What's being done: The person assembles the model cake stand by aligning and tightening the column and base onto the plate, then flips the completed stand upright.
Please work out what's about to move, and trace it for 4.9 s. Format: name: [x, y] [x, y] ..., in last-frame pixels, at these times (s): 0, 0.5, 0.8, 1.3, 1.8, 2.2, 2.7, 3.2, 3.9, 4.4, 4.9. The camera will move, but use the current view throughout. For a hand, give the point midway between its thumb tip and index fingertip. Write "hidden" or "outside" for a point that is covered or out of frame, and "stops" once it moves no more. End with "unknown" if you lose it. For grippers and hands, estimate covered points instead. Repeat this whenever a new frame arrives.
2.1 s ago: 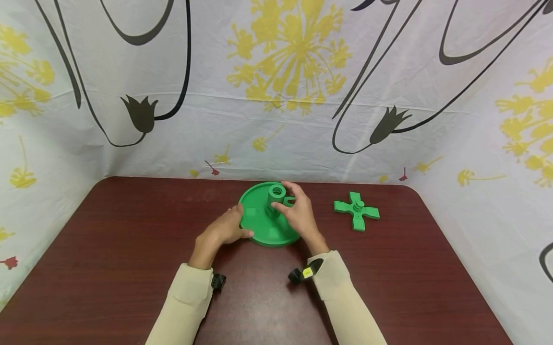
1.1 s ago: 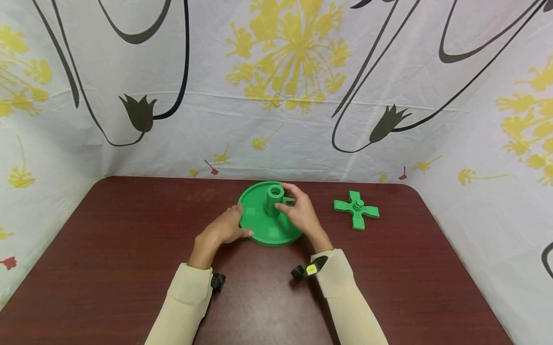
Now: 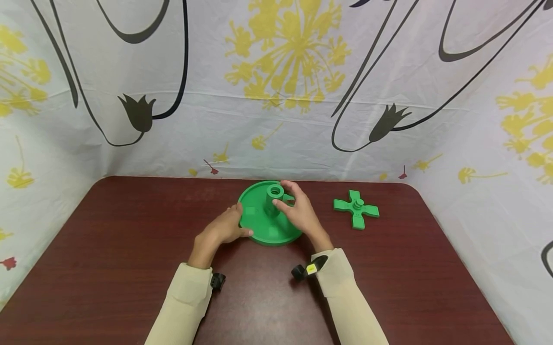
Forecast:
right hand: [281, 193] [281, 194] [282, 192] [282, 193] [282, 193] [282, 192] [282, 193] [304, 191] [376, 204] [372, 211] [370, 209]

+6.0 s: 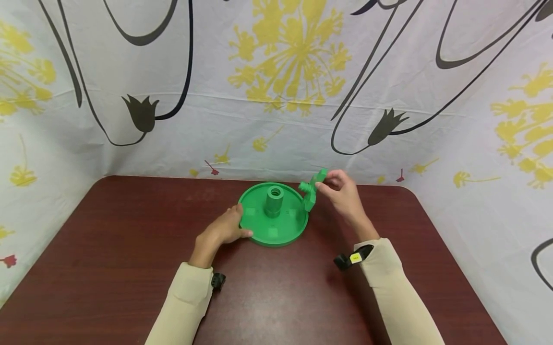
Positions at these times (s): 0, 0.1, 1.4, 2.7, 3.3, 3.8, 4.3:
green cross-shaped base: [313, 189] [309, 190] [275, 184] [276, 188] stops
right hand: [325, 181] [321, 181] [274, 185] [301, 183] [296, 194] [290, 199] [286, 202]

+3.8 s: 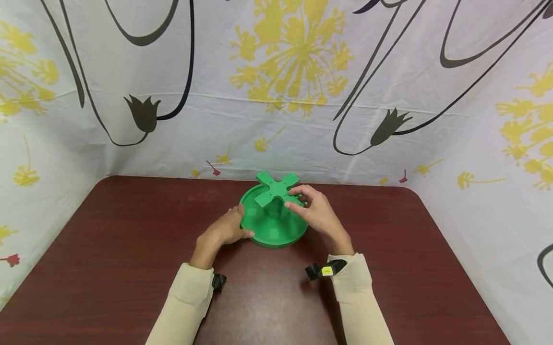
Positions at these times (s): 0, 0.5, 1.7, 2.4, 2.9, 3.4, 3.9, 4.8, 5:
right hand: [292, 199] [288, 202] [296, 194] [288, 198] [303, 183] [301, 189] [297, 196] [290, 197] [300, 187]

